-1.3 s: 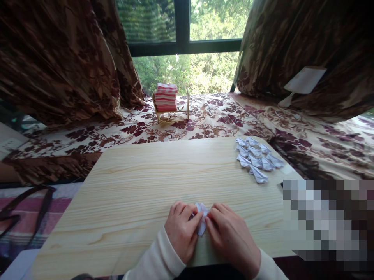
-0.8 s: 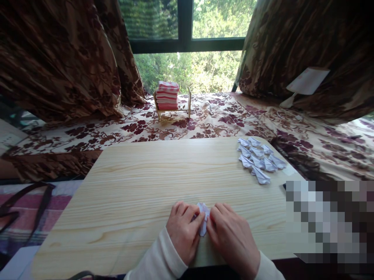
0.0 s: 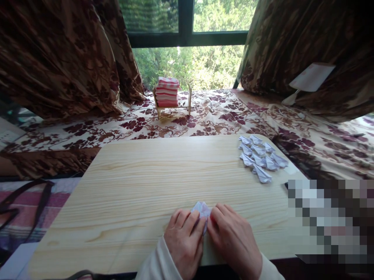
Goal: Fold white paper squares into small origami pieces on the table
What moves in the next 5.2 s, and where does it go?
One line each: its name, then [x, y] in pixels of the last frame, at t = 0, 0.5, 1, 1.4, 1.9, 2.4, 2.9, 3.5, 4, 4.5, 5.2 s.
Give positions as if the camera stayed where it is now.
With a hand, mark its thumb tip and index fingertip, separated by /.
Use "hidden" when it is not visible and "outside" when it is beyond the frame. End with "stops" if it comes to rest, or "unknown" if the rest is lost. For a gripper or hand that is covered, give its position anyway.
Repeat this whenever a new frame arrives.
small folded white origami paper: [201, 216] [202, 216] [203, 216] [203, 217] [204, 216] [203, 216] [204, 216] [205, 217] [208, 222] [212, 223] [213, 220]
left hand: [203, 233]/[209, 219] [202, 233]/[210, 219] [200, 234]/[211, 222] [201, 234]/[209, 222] [201, 237]/[211, 222] [203, 236]/[211, 222] [203, 236]/[212, 221] [206, 237]/[214, 219] [224, 244]/[219, 220] [203, 237]/[212, 225] [212, 241]/[216, 221]
right hand: [211, 216]/[212, 225] [217, 214]/[211, 213] [215, 212]/[213, 211] [212, 214]/[212, 219] [211, 217]/[212, 222] [211, 220]/[210, 222] [214, 225]/[208, 220] [222, 224]/[207, 213] [230, 222]/[215, 212] [222, 224]/[214, 215] [228, 219]/[214, 212]

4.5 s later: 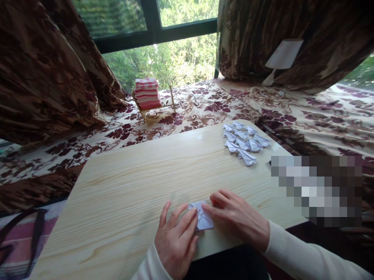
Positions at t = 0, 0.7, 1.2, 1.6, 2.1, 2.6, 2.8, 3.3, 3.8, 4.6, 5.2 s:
small folded white origami paper: [200, 216] [202, 213] [201, 216] [201, 214] [199, 216] [202, 223] [199, 225] [201, 222] stops
left hand: [192, 233]/[200, 218] [202, 234]/[204, 213] [206, 237]/[206, 216] [209, 238]/[206, 216] [209, 237]/[207, 215] [197, 238]/[206, 225] [200, 234]/[205, 224] [199, 225]/[203, 223] [198, 227]/[204, 222] [200, 231]/[206, 219] [201, 233]/[207, 221]
right hand: [211, 215]/[203, 208] [215, 209]/[202, 206] [215, 237]/[203, 224] [209, 221]/[198, 205] [208, 222]/[198, 205] [217, 206]/[206, 204] [213, 217]/[209, 220] [210, 215]/[209, 219] [207, 219]/[210, 225] [207, 226]/[211, 230] [222, 234]/[206, 224]

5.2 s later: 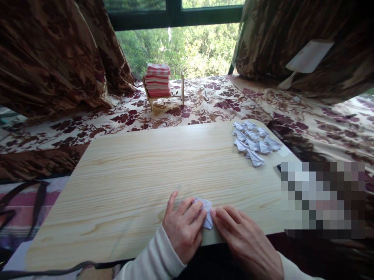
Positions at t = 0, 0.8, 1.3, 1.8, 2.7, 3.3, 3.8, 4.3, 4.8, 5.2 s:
small folded white origami paper: [204, 212] [203, 220] stops
left hand: [203, 224]/[210, 214] [203, 231]/[213, 225] [203, 233]/[212, 225] [205, 234]/[212, 224] [208, 236]/[210, 218] [208, 237]/[209, 218] [206, 235]/[208, 218] [207, 237]/[209, 218] [205, 235]/[211, 218] [205, 234]/[210, 218]
right hand: [223, 228]/[208, 216] [213, 220]/[214, 223] [212, 214]/[214, 220] [213, 211]/[215, 218] [214, 215]/[214, 222] [216, 214]/[213, 223] [215, 213]/[213, 222] stops

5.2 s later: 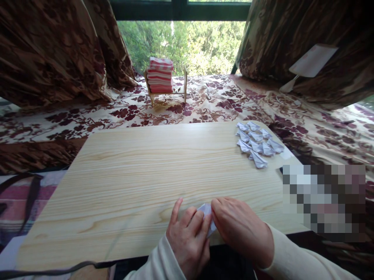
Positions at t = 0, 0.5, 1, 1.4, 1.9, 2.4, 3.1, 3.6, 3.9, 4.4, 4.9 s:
left hand: [209, 234]/[214, 218] [209, 231]/[214, 218] [210, 230]/[215, 217] [210, 235]/[215, 220] [208, 239]/[215, 218] [213, 255]/[219, 236] [194, 236]/[203, 227] [201, 228]/[206, 220] [203, 230]/[209, 223] [201, 233]/[211, 222] [203, 235]/[211, 224]
right hand: [219, 213]/[216, 219] [229, 231]/[212, 220] [234, 227]/[215, 212] [229, 244]/[212, 225] [247, 247]/[228, 237] [234, 218]/[212, 208] [205, 210]/[205, 215] [214, 215]/[212, 218] [213, 215]/[215, 221] [210, 216]/[213, 223] [210, 219]/[212, 224]

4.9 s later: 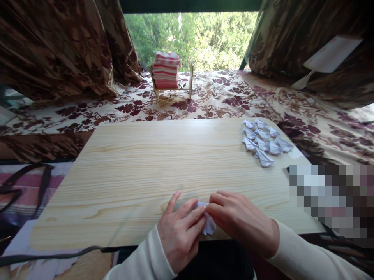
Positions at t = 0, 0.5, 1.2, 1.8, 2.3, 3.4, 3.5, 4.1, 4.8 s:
left hand: [203, 228]/[211, 219] [203, 228]/[211, 219] [203, 241]/[211, 224] [201, 241]/[211, 223] [200, 235]/[212, 219] [201, 233]/[212, 221] stops
right hand: [210, 214]/[212, 219] [210, 223]/[211, 223] [213, 218]/[215, 224] [209, 215]/[210, 221] [209, 218]/[211, 225] [217, 229]/[211, 226] [218, 231]/[210, 226] [229, 238]/[211, 223] [215, 218]/[216, 223]

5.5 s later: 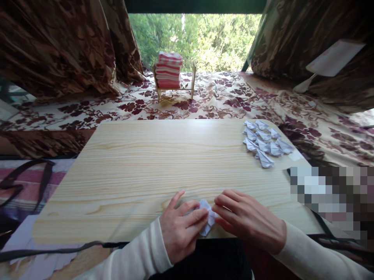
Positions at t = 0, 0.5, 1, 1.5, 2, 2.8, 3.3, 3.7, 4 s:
left hand: [202, 229]/[212, 219] [199, 229]/[211, 219] [199, 229]/[211, 220] [201, 227]/[211, 219] [200, 229]/[210, 219] [202, 229]/[210, 216] [204, 227]/[211, 214] [209, 232]/[213, 216] [214, 240]/[215, 219]
right hand: [217, 216]/[215, 216] [213, 214]/[212, 215] [211, 215]/[214, 219] [212, 208]/[215, 215] [213, 208]/[213, 214] [216, 205]/[216, 212] [222, 231]/[205, 210] [220, 218]/[207, 202] [229, 232]/[211, 214]

